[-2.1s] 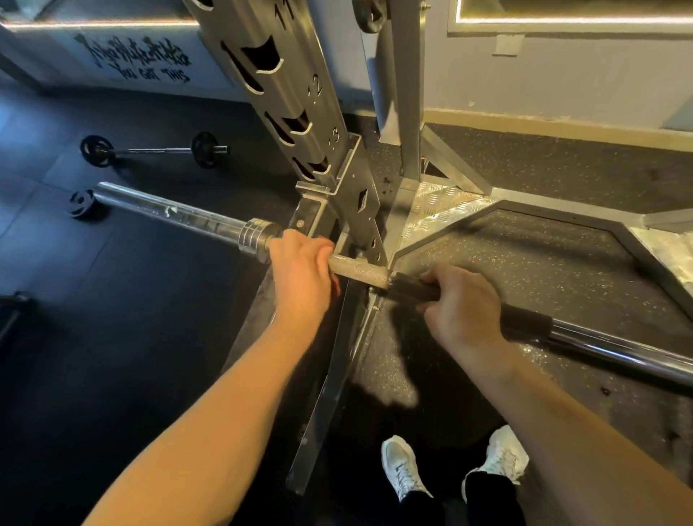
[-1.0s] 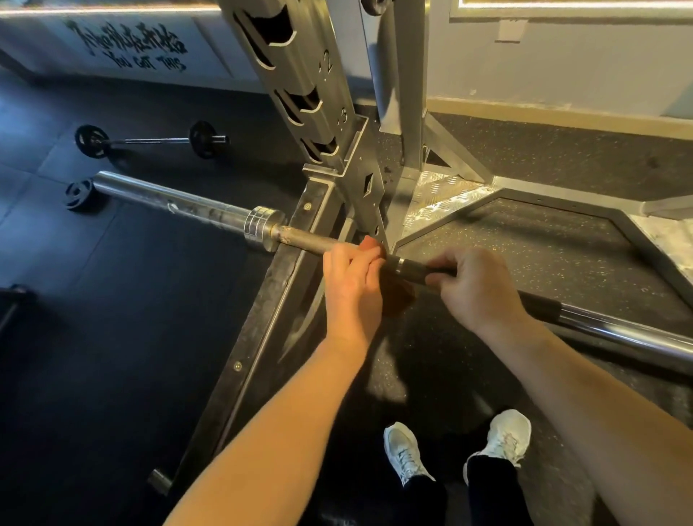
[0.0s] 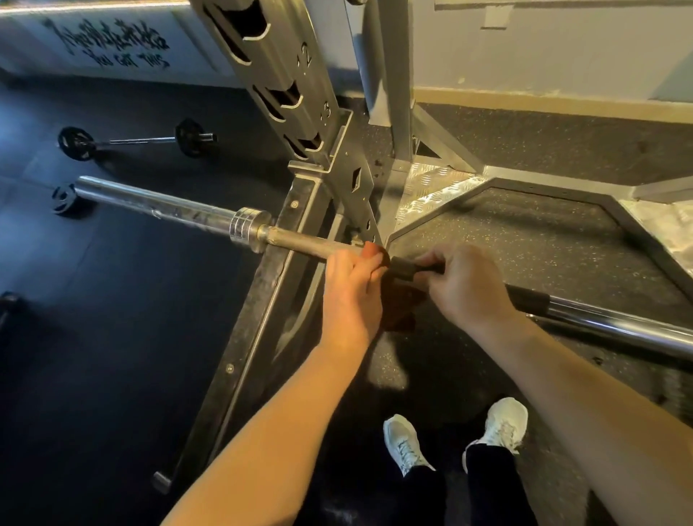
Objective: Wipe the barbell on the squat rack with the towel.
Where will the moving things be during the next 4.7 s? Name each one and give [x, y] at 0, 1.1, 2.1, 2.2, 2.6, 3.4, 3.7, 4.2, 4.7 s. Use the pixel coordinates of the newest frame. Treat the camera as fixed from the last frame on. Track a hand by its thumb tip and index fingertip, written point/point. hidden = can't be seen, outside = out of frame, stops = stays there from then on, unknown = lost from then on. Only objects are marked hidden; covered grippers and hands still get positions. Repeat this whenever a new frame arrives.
reddish-brown towel: [394, 293] [310, 247] [333, 257] [384, 307] [297, 289] [351, 273] [314, 297] [336, 306] [324, 304]
long steel barbell: [390, 265] [373, 280] [372, 275] [372, 276] [371, 289] [375, 291] [370, 293] [370, 294] [365, 312]
left hand: [363, 262]/[369, 264] [322, 256]/[324, 256] [344, 272]/[349, 268] [369, 283]/[371, 272] [284, 253]/[280, 248] [350, 288]/[353, 285] [296, 270]/[296, 265] [329, 280]/[333, 272] [326, 299]/[325, 290]
right hand: [418, 273]/[411, 265] [408, 293]/[405, 273] [407, 297]/[403, 273] [410, 297]/[404, 273] [408, 311]/[405, 290] [407, 305]/[404, 281] [403, 312]/[403, 287] [401, 310]/[400, 285] [399, 333]/[399, 317]

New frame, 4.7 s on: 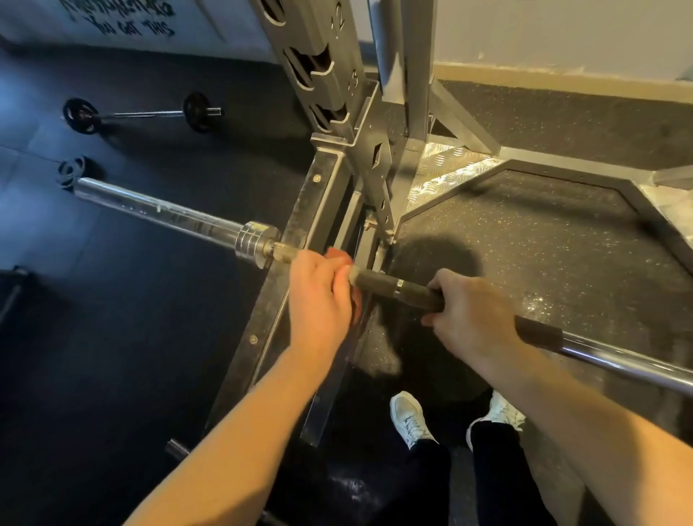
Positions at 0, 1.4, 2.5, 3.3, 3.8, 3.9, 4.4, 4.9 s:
reddish-brown towel: [349, 278] [330, 271] [467, 352] [260, 300] [238, 304] [211, 286] [222, 270] [212, 224]
long steel barbell: [390, 286] [400, 309] [472, 352] [321, 305] [306, 299] [307, 300] [293, 297] [296, 294]
left hand: [351, 272]/[350, 263] [346, 284]/[345, 277] [467, 339]/[468, 330] [250, 273]/[253, 261] [213, 272]/[215, 260] [179, 259]/[183, 249] [215, 271]/[226, 256] [205, 283]/[197, 252]
right hand: [424, 307]/[424, 291] [500, 351]/[498, 306] [499, 379]/[510, 344] [350, 318]/[344, 283] [328, 319]/[327, 298] [323, 316]/[324, 300] [193, 277]/[221, 246] [213, 240]/[205, 227]

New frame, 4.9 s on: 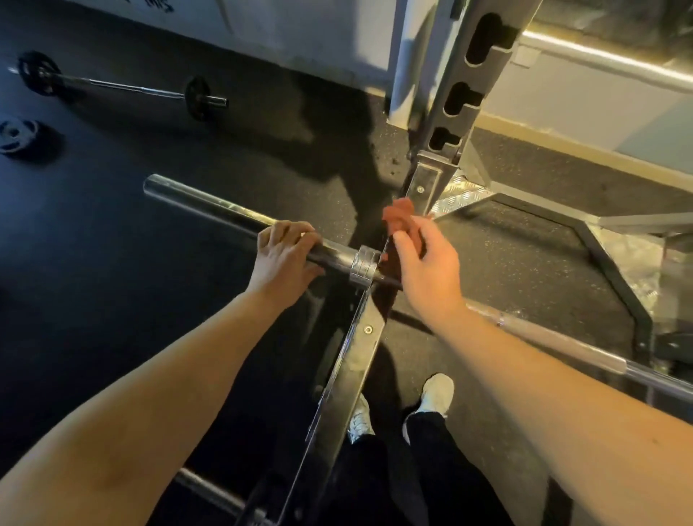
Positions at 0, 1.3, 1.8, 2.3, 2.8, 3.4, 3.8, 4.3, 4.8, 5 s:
reddish-brown towel: [401, 220] [372, 254] [377, 221] [382, 228] [378, 215] [391, 241] [417, 240] [410, 210] [369, 250] [373, 254]
long steel barbell: [422, 289] [402, 271] [401, 259] [405, 257] [409, 245] [416, 244] [418, 247] [415, 272] [404, 277] [406, 264]
left hand: [321, 274]/[318, 244] [331, 255]/[329, 234] [341, 211]/[337, 214] [347, 201]/[332, 217] [362, 217]/[355, 204] [360, 220]/[356, 207] [356, 228]/[350, 217] [345, 262]/[342, 230] [344, 267]/[342, 234] [348, 248]/[343, 225]
right hand: [398, 234]/[392, 222] [370, 253]/[378, 228] [369, 264]/[376, 226] [362, 288]/[366, 241] [363, 242]/[379, 199] [412, 261]/[388, 247] [420, 257]/[421, 228] [428, 201]/[426, 206] [370, 269]/[365, 245] [379, 235]/[371, 223]

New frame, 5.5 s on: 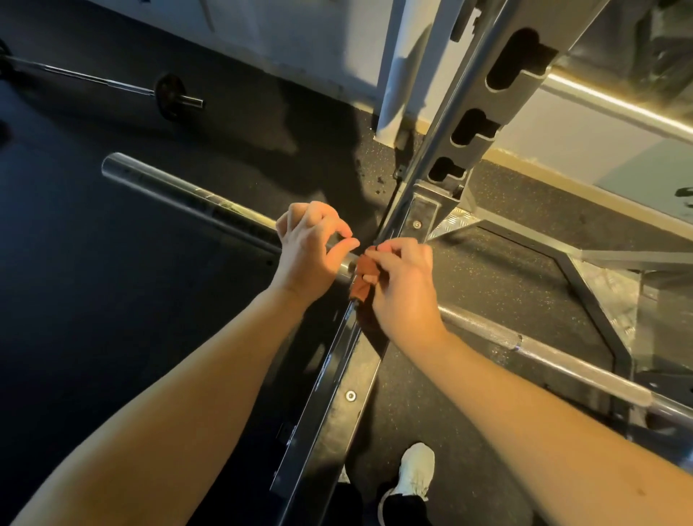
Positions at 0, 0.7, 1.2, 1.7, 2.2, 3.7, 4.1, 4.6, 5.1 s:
reddish-brown towel: [364, 280] [382, 238] [380, 233] [361, 226] [362, 229] [302, 181] [294, 208] [264, 183] [301, 207]
long steel barbell: [412, 297] [417, 263] [416, 258] [424, 267] [428, 269] [432, 259] [434, 262] [430, 263] [426, 260]
left hand: [352, 245]/[343, 239] [352, 217]/[351, 215] [361, 209]/[357, 213] [351, 188]/[350, 207] [361, 219]/[355, 223] [312, 206]/[305, 203] [289, 199]/[275, 205] [304, 194]/[301, 199] [311, 211]/[291, 197]
right hand: [374, 269]/[369, 252] [391, 215]/[384, 211] [379, 238]/[376, 228] [376, 233]/[382, 196] [375, 276]/[408, 224] [415, 255]/[418, 241] [413, 253]/[413, 244] [410, 257]/[411, 248] [414, 257]/[418, 246]

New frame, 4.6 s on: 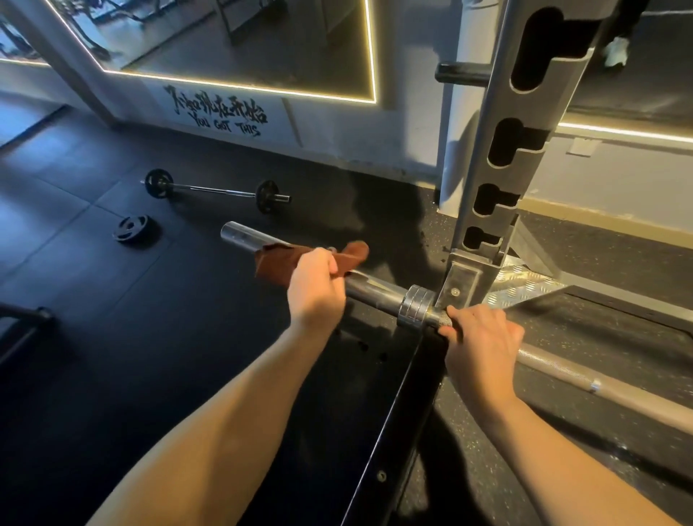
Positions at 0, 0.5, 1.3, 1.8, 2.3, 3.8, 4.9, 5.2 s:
reddish-brown towel: [303, 260] [338, 278] [375, 344] [348, 298] [319, 267] [309, 260] [361, 260] [308, 242]
long steel barbell: [463, 331] [460, 328] [467, 347] [465, 340] [462, 334] [479, 335] [475, 316] [474, 317]
left hand: [338, 267]/[333, 272] [346, 282]/[330, 271] [368, 347]/[363, 336] [384, 305]/[378, 281] [355, 282]/[349, 261] [324, 273]/[329, 253] [386, 266]/[390, 256] [316, 247]/[321, 231]
right hand: [447, 325]/[449, 316] [451, 325]/[455, 314] [456, 345]/[449, 334] [448, 333]/[451, 324] [447, 331]/[451, 318] [444, 326]/[448, 310] [465, 319]/[467, 308] [464, 316]/[463, 305]

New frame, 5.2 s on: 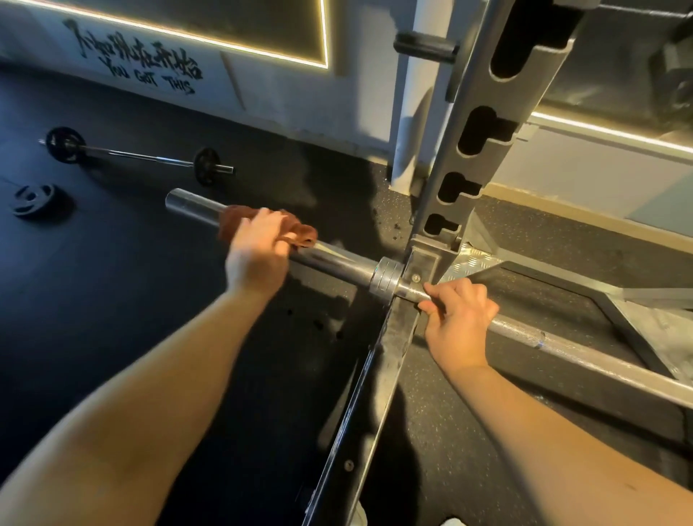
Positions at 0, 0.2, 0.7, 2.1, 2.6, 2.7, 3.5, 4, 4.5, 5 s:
reddish-brown towel: [263, 226] [246, 214] [259, 221] [236, 212] [331, 255] [317, 248] [305, 243] [354, 213] [349, 232] [333, 226]
long steel barbell: [437, 304] [443, 301] [428, 294] [425, 287] [428, 291] [426, 289] [426, 289] [444, 275] [445, 273] [443, 268]
left hand: [273, 232]/[278, 214] [265, 224]/[269, 208] [281, 231]/[286, 210] [242, 222]/[241, 201] [346, 279]/[349, 253] [321, 269]/[322, 246] [321, 272]/[334, 239] [350, 216]/[355, 198] [359, 257]/[363, 241] [362, 261]/[358, 246]
right hand: [426, 302]/[425, 291] [424, 297]/[428, 279] [375, 290]/[387, 256] [370, 273]/[384, 243] [384, 273]/[385, 253] [380, 275]/[385, 254] [374, 271]/[387, 249] [432, 297]/[441, 272] [451, 287]/[443, 273] [452, 292]/[445, 274]

